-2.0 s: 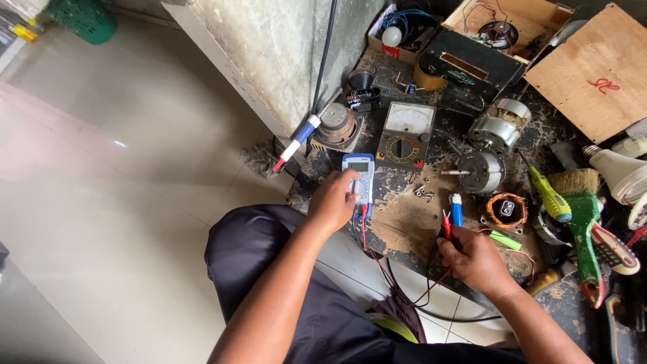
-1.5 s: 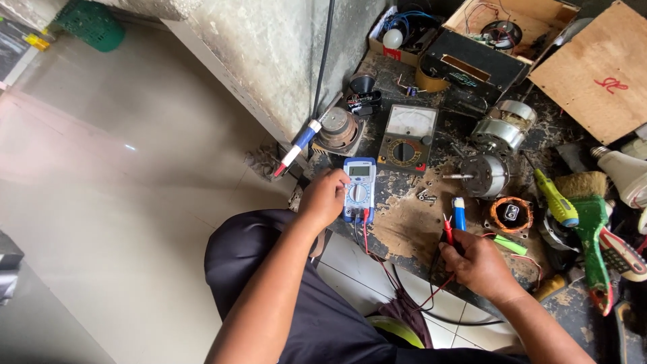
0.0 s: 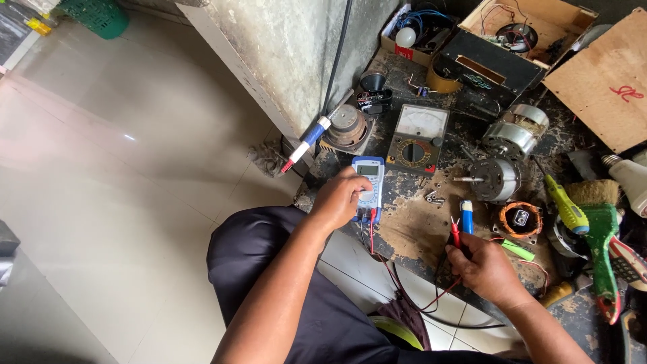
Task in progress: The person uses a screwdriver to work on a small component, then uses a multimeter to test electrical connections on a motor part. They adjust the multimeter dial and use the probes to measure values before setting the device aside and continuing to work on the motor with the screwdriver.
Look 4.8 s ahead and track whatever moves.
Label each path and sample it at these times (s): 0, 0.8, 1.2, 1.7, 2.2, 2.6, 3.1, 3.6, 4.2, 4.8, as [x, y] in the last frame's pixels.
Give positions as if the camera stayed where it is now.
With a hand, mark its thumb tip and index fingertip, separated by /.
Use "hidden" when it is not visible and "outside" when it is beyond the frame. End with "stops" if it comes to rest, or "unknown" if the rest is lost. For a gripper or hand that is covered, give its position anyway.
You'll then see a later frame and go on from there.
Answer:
left hand: [354, 194]/[370, 193] [374, 193]/[353, 193] [368, 199]/[357, 198] [365, 203]/[360, 196] [364, 202]/[363, 199] [363, 202]/[362, 199] [358, 201]/[363, 199] [365, 193]/[357, 199] [362, 197]/[364, 192] [359, 194]/[369, 199]

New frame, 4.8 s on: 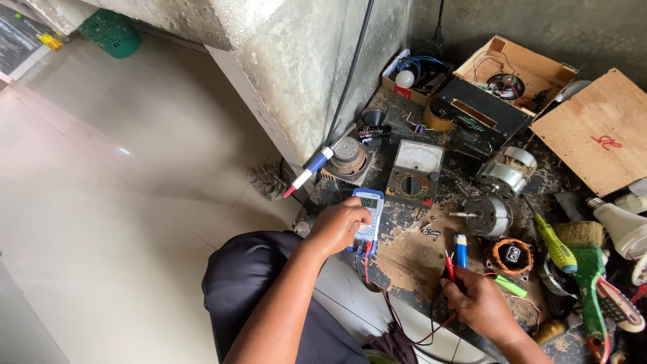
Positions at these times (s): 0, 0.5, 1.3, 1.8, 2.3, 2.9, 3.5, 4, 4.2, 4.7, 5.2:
left hand: [357, 222]/[366, 228] [362, 221]/[352, 233] [363, 226]/[357, 227] [405, 248]/[404, 251] [401, 243]/[403, 250] [365, 224]/[354, 232] [364, 226]/[358, 229] [363, 227]/[358, 229] [362, 226]/[360, 227] [376, 223]/[371, 226] [436, 274]/[436, 272]
right hand: [443, 283]/[447, 292] [442, 284]/[446, 292] [441, 284]/[445, 291] [441, 284]/[446, 294] [443, 285]/[444, 289] [442, 285]/[447, 292] [442, 285]/[444, 291] [441, 285]/[443, 288] [443, 285]/[444, 290] [442, 285]/[445, 292] [437, 287]/[430, 275]

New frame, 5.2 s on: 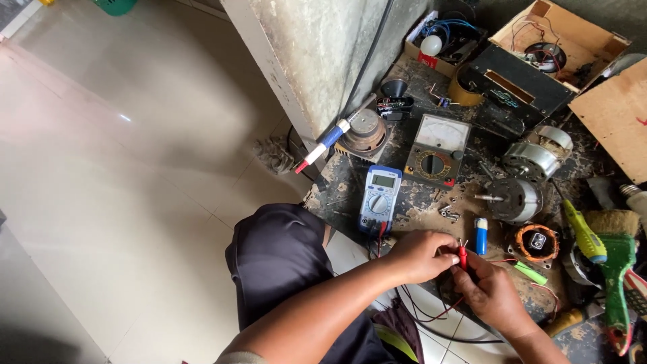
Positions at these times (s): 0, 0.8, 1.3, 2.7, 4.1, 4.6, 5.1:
red test probe: [462, 257] [460, 255] [458, 255] [456, 256] [466, 251] [462, 245] [462, 241]
black test probe: [453, 253] [452, 245] [439, 242] [438, 241] [436, 217] [438, 221] [445, 223]
left hand: [458, 259]/[456, 257] [458, 248]/[451, 251] [455, 242]/[450, 246] [451, 243]/[450, 245] [438, 219]/[443, 225] [441, 228]/[440, 221] [444, 227]/[447, 224]
right hand: [455, 271]/[448, 258] [453, 264]/[448, 267] [450, 266]/[453, 276] [449, 268]/[456, 279] [457, 263]/[472, 246] [458, 255]/[461, 240] [457, 252]/[461, 236]

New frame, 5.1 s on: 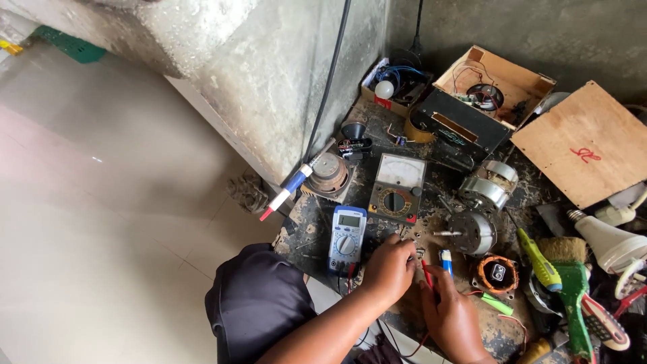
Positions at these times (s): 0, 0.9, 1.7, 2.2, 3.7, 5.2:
black test probe: [411, 257] hidden hidden hidden [391, 276] [391, 276]
left hand: [410, 262]/[412, 259] [399, 264]/[402, 266] [394, 266]/[408, 258] [395, 267]/[408, 257] [345, 229]/[341, 237] [345, 241]/[337, 251]

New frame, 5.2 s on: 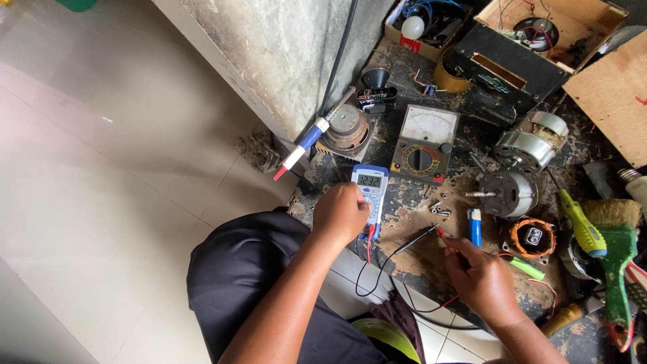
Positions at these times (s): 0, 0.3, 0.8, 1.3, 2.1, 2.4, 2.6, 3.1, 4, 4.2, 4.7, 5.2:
black test probe: [414, 241] [414, 241] [414, 241] [426, 231] hidden hidden hidden hidden hidden hidden [432, 232] [412, 246]
left hand: [365, 203]/[357, 214] [364, 206]/[360, 210] [382, 202]/[377, 207] [433, 240]/[426, 237] [429, 234]/[433, 223] [429, 238]/[431, 224] [428, 235]/[431, 225] [428, 237]/[427, 227] [431, 237]/[429, 227] [429, 236]/[429, 227] [428, 242]/[431, 228] [394, 201]/[399, 203]

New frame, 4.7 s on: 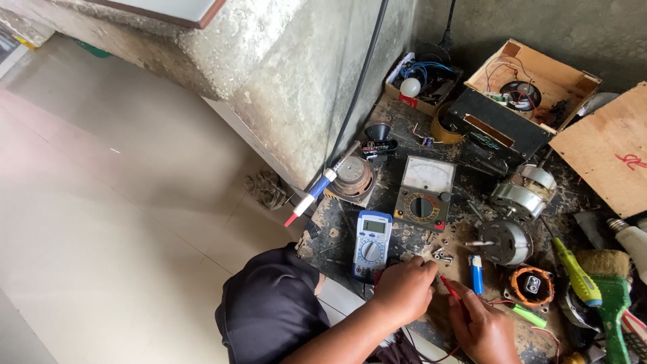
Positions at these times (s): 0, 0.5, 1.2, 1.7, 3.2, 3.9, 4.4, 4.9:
black test probe: [432, 276] [414, 289] [414, 289] [414, 289] [432, 276] [432, 277] [431, 278] [416, 291]
left hand: [428, 286]/[431, 272] [395, 248]/[400, 249] [365, 246]/[357, 260] [382, 246]/[377, 242] [413, 280]/[419, 281] [413, 284]/[419, 283] [430, 292]/[421, 281] [369, 247]/[360, 247]

